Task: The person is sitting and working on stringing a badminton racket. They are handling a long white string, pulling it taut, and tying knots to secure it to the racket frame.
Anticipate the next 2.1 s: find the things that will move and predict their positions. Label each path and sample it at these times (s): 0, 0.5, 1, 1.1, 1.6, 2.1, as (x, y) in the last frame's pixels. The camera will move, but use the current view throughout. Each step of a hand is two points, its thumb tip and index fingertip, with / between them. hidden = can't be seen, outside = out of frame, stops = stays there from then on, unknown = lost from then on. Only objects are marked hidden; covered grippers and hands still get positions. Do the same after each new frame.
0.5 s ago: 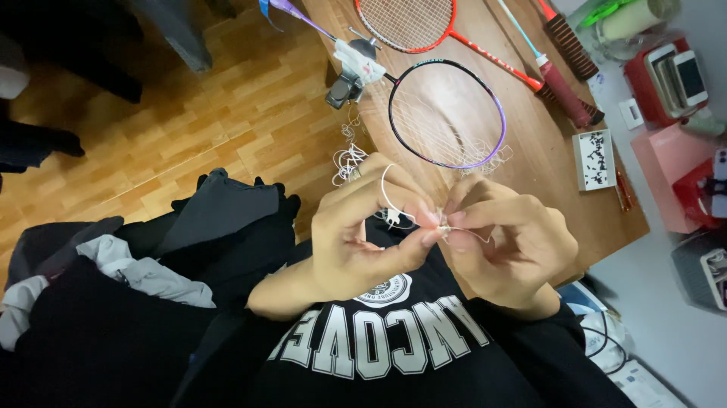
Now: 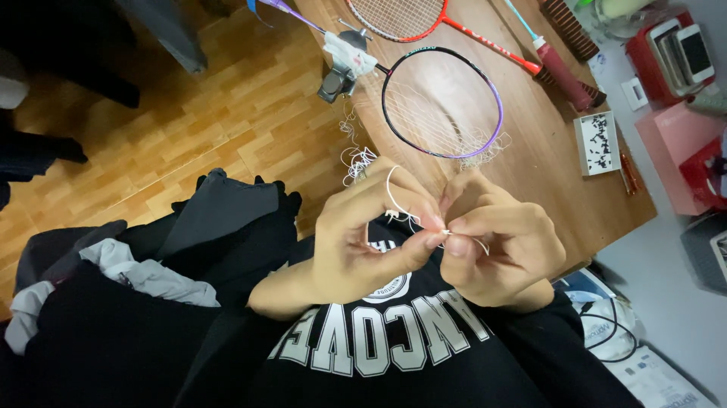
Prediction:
left hand: (440, 242)/(436, 226) (430, 234)/(424, 221) (432, 234)/(425, 221) (429, 230)/(424, 218) (430, 229)/(426, 217) (425, 235)/(422, 221)
right hand: (451, 234)/(468, 229) (443, 228)/(452, 220) (441, 226)/(442, 224) (443, 227)/(442, 226) (439, 227)/(440, 228) (439, 224)/(447, 225)

